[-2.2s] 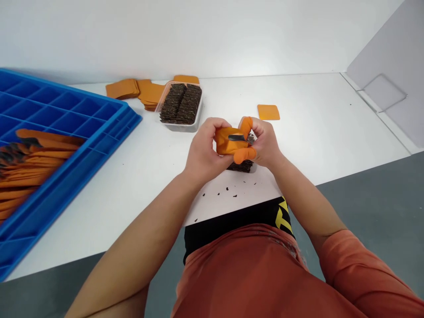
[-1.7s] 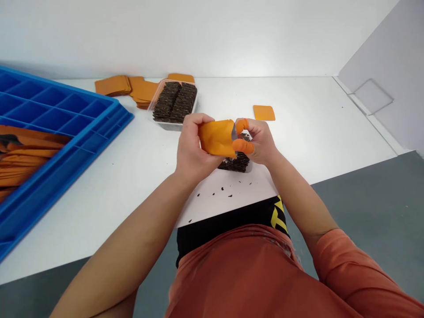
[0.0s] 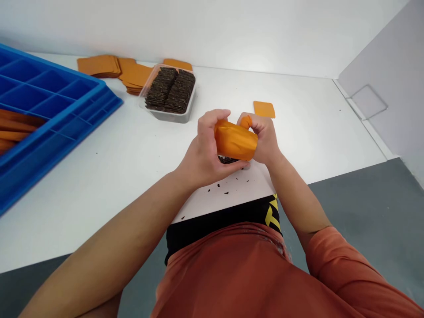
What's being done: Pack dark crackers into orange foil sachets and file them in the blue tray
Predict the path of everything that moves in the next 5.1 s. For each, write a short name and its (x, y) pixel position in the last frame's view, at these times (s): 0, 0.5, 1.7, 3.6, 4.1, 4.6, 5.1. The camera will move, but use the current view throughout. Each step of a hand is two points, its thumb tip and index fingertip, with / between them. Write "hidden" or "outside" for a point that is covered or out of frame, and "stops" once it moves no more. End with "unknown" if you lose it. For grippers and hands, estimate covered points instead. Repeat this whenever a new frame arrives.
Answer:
orange foil sachet: (236, 141) (236, 143) (237, 141) (233, 142) (231, 143) (225, 139) (213, 128)
left hand: (249, 171)/(227, 114) (248, 170)/(225, 111) (245, 169)/(228, 111) (227, 126)/(221, 131) (246, 156)/(234, 129) (240, 167)/(236, 121) (240, 160)/(215, 112)
right hand: (235, 140)/(249, 141) (238, 138)/(250, 139) (233, 138)/(236, 136) unknown

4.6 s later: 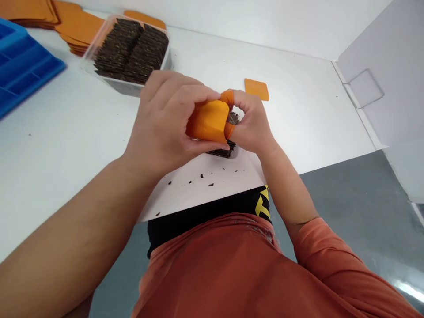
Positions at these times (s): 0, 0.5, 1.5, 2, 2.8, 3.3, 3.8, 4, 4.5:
orange foil sachet: (209, 122) (190, 106) (182, 103) (171, 106) (180, 104) (182, 105) (183, 105) stops
dark cracker: hidden hidden (233, 119) (233, 119) (232, 120) (232, 117) (235, 105) (236, 104) (238, 107)
left hand: (227, 155)/(221, 98) (226, 147)/(194, 85) (212, 150)/(190, 84) (199, 152)/(176, 87) (209, 138)/(186, 87) (214, 141)/(185, 86) (216, 142)/(191, 89) (217, 146)/(195, 93) (215, 145)/(187, 74)
right hand: (214, 123)/(214, 117) (200, 102)/(205, 107) (228, 83)/(208, 92) (221, 83)/(213, 81) (223, 125)/(230, 126) (226, 110)/(236, 117) (236, 94)/(240, 101) (237, 91)/(241, 98) (239, 86)/(244, 99)

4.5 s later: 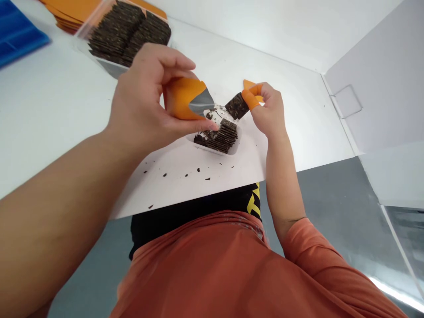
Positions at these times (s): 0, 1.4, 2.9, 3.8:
orange foil sachet: (188, 98) (202, 119) (202, 110) (200, 111)
dark cracker: (237, 106) (229, 103) hidden hidden
left hand: (214, 140)/(192, 68) (225, 149)/(220, 106) (218, 117)/(222, 107) (209, 120)/(209, 118)
right hand: (239, 86)/(242, 99) (219, 103)/(210, 78) (212, 116)/(207, 111) (209, 116)/(214, 112)

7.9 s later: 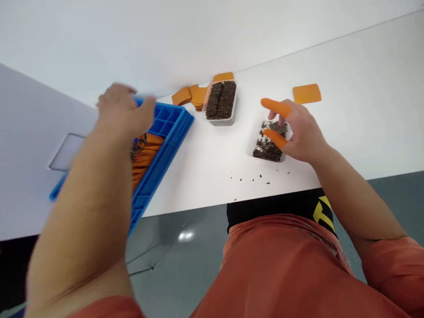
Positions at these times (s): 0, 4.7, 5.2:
right hand: (268, 131)/(259, 110) (310, 113)/(314, 99) (309, 113)/(313, 99)

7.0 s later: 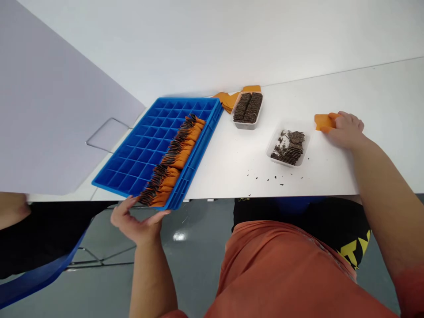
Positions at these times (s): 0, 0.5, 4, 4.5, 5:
blue compartment tray: (161, 150) (162, 149) (144, 155) stops
left hand: (169, 204)/(136, 202) (165, 197)/(146, 199) unknown
right hand: (322, 128)/(327, 118) (322, 129)/(326, 118) (323, 125)/(328, 127) (328, 123)/(339, 118) (329, 124)/(340, 118)

